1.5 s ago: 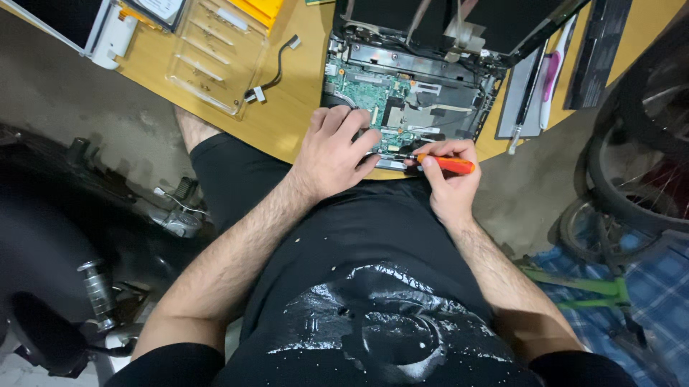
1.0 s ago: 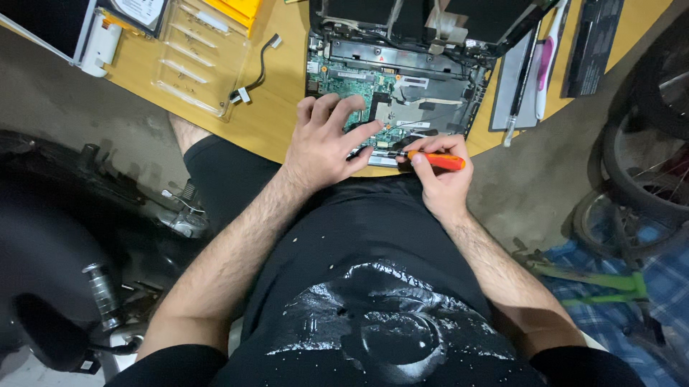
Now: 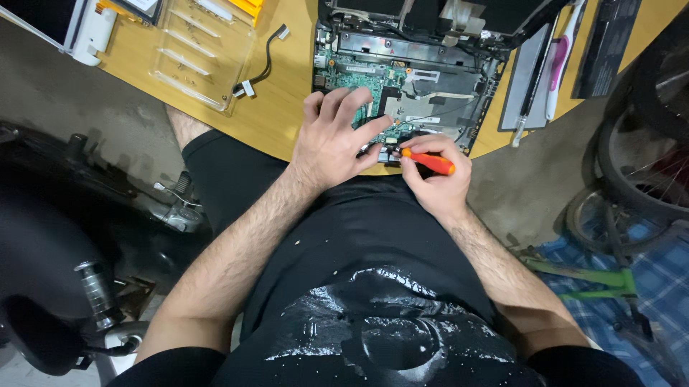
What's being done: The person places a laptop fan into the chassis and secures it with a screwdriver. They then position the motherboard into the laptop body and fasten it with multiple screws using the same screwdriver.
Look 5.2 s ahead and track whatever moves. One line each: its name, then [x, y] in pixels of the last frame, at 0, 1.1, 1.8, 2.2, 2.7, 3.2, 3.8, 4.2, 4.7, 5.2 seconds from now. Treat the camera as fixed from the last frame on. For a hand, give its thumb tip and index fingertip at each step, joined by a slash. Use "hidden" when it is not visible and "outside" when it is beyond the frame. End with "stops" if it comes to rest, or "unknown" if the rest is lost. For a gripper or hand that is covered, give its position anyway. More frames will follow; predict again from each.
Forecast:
orange-handled screwdriver: [423, 160] [419, 159] [402, 159] [393, 149] [395, 148] [396, 147] [413, 135] [428, 125] [292, 70] [252, 51]
left hand: [379, 139]/[386, 120] [378, 140]/[387, 119] [378, 142]/[385, 121] [379, 143]/[384, 119] [379, 137]/[382, 120] [380, 141]/[380, 122] [379, 143]/[384, 121] [371, 141]/[368, 119] [252, 74]/[241, 74] [247, 56]/[152, 11]
right hand: [401, 155]/[413, 153] [398, 151]/[410, 152] [393, 153]/[397, 145] [397, 155]/[397, 156] [403, 156]/[410, 159] [402, 152]/[415, 155] [406, 146]/[426, 152] [402, 131]/[417, 116] [272, 66]/[290, 52] [228, 51]/[236, 37]

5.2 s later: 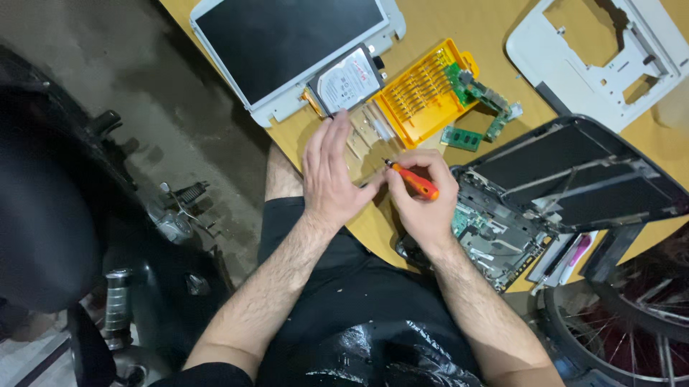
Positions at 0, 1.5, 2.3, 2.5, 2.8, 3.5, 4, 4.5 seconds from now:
orange-handled screwdriver: [410, 178] [476, 213] [467, 269] [457, 268] stops
left hand: [384, 165]/[347, 120] [386, 168]/[357, 123] [420, 247]/[429, 242] [416, 243]/[425, 241] [415, 248]/[415, 249] [413, 262]/[415, 253] [416, 264]/[419, 251] [415, 264]/[420, 249]
right hand: [390, 169]/[403, 165] [448, 203]/[461, 203] [445, 262]/[455, 259] [436, 259]/[445, 260] [435, 258]/[444, 260] stops

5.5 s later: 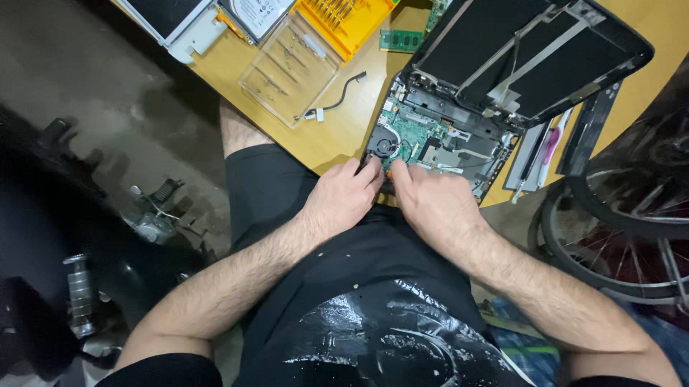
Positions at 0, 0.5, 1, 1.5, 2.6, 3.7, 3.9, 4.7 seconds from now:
orange-handled screwdriver: [390, 174] [393, 174] [391, 176] [391, 177] [388, 176] [419, 169] [456, 189] [440, 197]
left hand: [372, 187]/[376, 177] [374, 188]/[377, 177] [373, 187]/[375, 179] [373, 188]/[370, 180] [373, 189]/[373, 179] [371, 191]/[377, 177] [381, 180]/[376, 176] [415, 182]/[422, 164]
right hand: [399, 181]/[409, 185] [399, 183]/[409, 184] [395, 183]/[409, 187] [396, 176]/[409, 178] [402, 180]/[404, 181] [418, 180]/[419, 171] [449, 192]/[451, 182] [435, 197]/[438, 189]

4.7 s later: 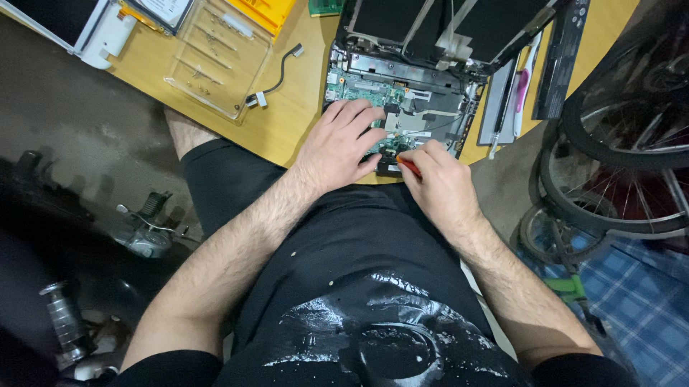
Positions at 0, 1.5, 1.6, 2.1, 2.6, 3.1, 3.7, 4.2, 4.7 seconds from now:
orange-handled screwdriver: [407, 166] [395, 160] [395, 158] [397, 158] hidden hidden [428, 177] [446, 161] [429, 108]
left hand: [379, 154]/[381, 134] [379, 153]/[381, 131] [379, 153]/[380, 132] [379, 152]/[379, 132] [379, 152]/[379, 132] [379, 152]/[380, 132] [380, 153]/[384, 135] [388, 152]/[407, 112] [389, 113]/[388, 105]
right hand: [402, 166]/[403, 157] [397, 160]/[402, 156] [397, 158]/[402, 156] [396, 163]/[402, 150] [401, 154]/[405, 151] [396, 154]/[396, 149] [422, 181]/[425, 175] [436, 164]/[438, 153] [408, 105]/[409, 99]

